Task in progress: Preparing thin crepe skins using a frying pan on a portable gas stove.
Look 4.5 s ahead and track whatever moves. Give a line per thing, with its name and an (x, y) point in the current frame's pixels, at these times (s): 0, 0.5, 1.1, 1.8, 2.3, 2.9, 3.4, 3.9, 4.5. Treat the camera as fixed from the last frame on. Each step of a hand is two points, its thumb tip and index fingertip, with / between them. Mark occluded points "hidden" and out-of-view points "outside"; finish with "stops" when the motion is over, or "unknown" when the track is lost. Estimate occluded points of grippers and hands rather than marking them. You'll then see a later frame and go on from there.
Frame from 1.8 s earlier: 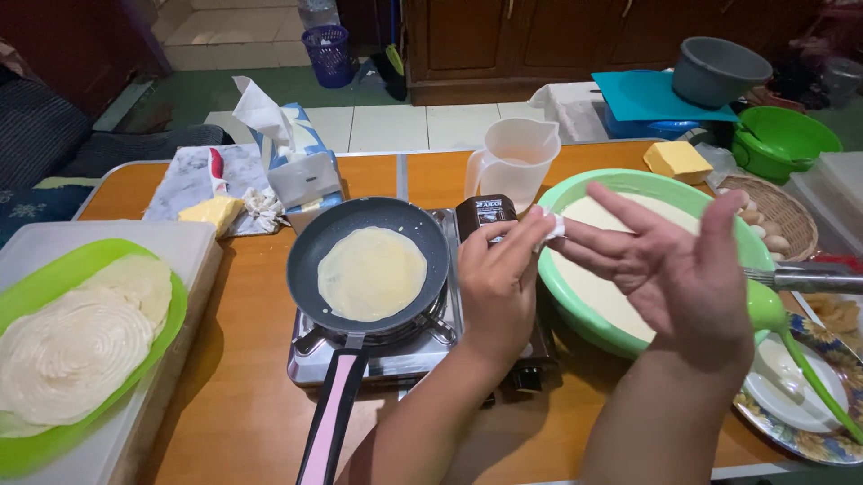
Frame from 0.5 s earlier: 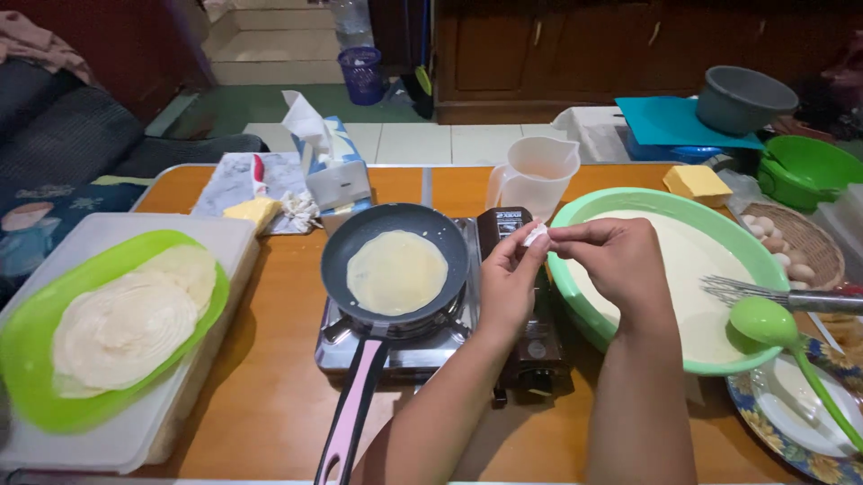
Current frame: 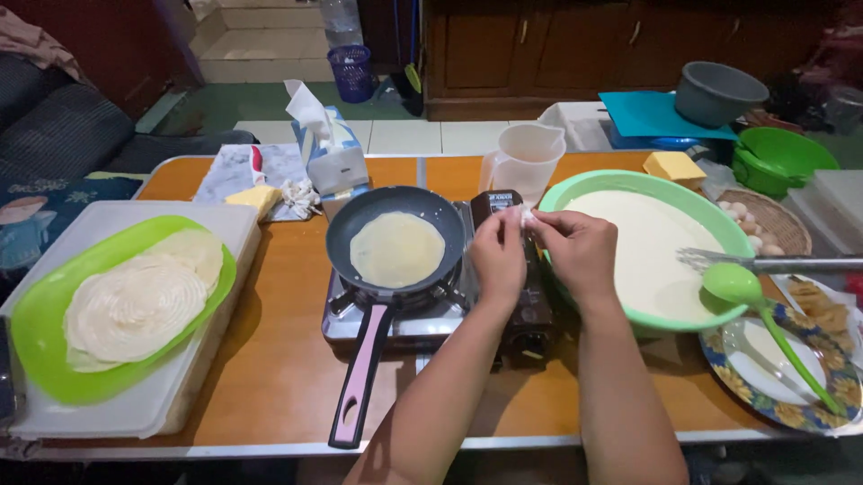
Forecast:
crumpled white tissue: (527, 216) (531, 232) (131, 356) (190, 279) (211, 290) (197, 314) stops
left hand: (514, 212)/(513, 208) (528, 232)/(530, 218) (173, 345)/(151, 310) (212, 300)/(211, 289) (226, 290)/(231, 290) (245, 322)/(253, 284) (185, 288)/(239, 260) (215, 287)/(220, 263) (204, 343)/(258, 369)
right hand: (532, 224)/(532, 213) (546, 237)/(548, 226) (508, 320)/(513, 316) (221, 306)/(222, 270) (239, 297)/(251, 295) (268, 291)/(251, 283) (244, 296)/(234, 274) (213, 357)/(216, 301) (361, 435)/(358, 442)

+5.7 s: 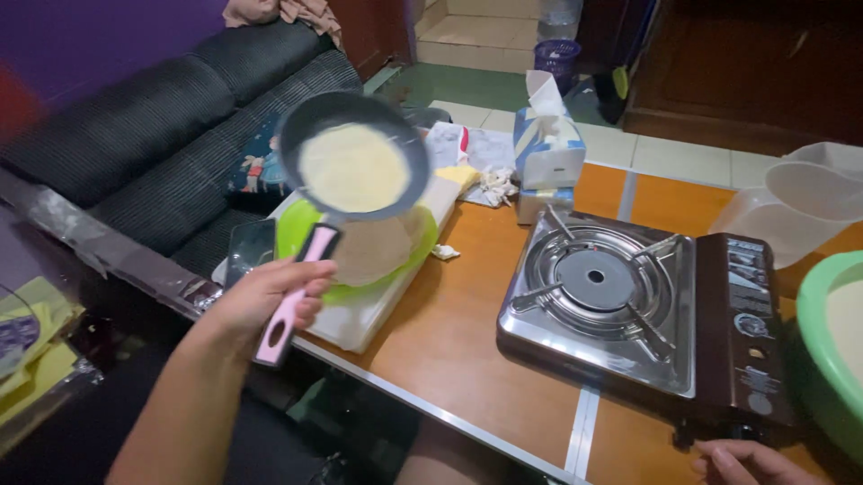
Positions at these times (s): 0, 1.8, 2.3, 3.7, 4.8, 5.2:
frying pan with pink handle: (353, 158) (362, 152) (635, 244) (618, 267) stops
left hand: (326, 266)/(331, 275) (312, 312)/(297, 302) (530, 350)/(528, 358) (556, 355)/(565, 369) (482, 311)/(531, 366) (466, 315)/(517, 373)

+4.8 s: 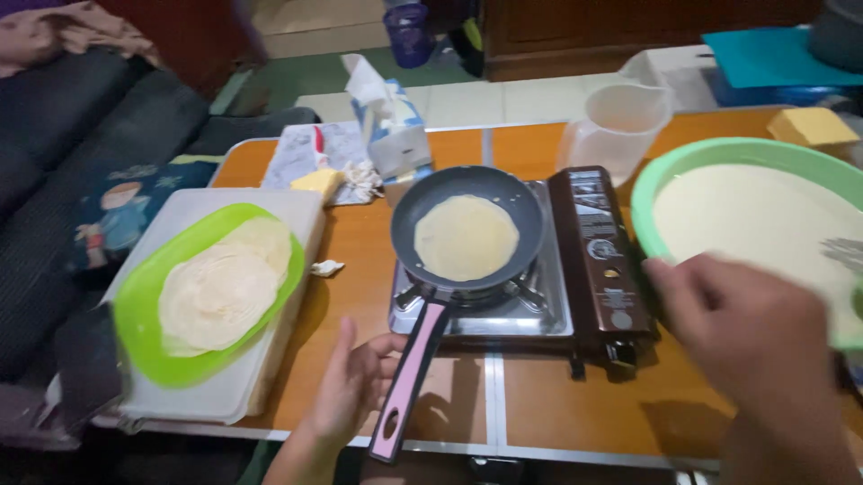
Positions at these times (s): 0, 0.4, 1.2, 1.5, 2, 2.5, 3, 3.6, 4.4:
left hand: (349, 320)/(416, 353) (332, 331)/(404, 366) (314, 366)/(393, 392) (310, 371)/(389, 395) (310, 370)/(388, 393) (307, 369)/(388, 396) (304, 368)/(386, 396) (303, 368)/(385, 396) (315, 356)/(391, 386)
right hand: (672, 261)/(686, 278) (597, 385)/(655, 391) (610, 358)/(644, 371) (610, 359)/(642, 371) (609, 358)/(642, 370) (610, 357)/(641, 369) (612, 357)/(643, 370) (612, 358)/(643, 371) (604, 374)/(655, 400)

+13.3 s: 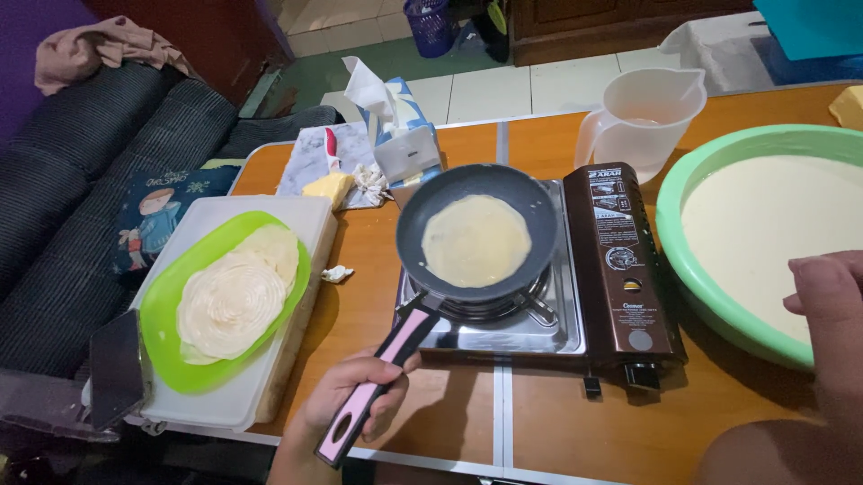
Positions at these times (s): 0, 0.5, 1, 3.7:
crumpled white tissue: (337, 273) (337, 273) (337, 273) (315, 265)
left hand: (391, 367)/(407, 370) (392, 369)/(412, 370) (307, 290)/(343, 306) (320, 235)/(316, 226)

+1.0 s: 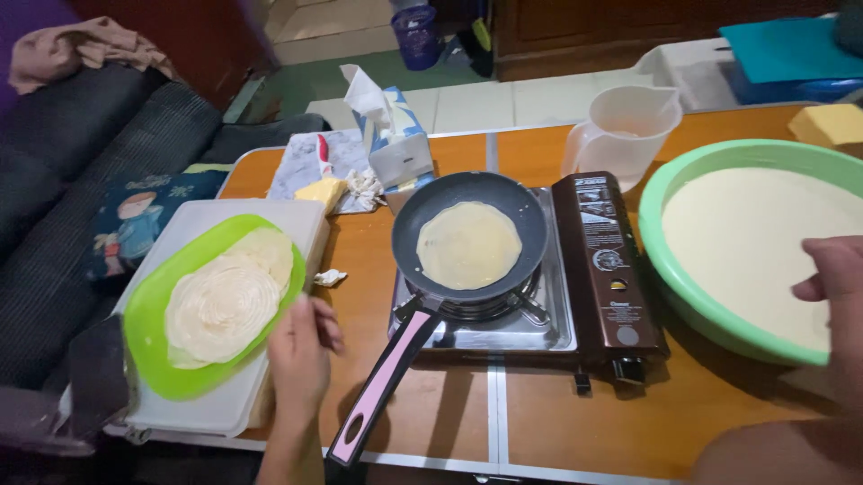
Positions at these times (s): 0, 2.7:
crumpled white tissue: (329, 278) (311, 278)
left hand: (304, 303)/(338, 319) (314, 248)/(310, 239)

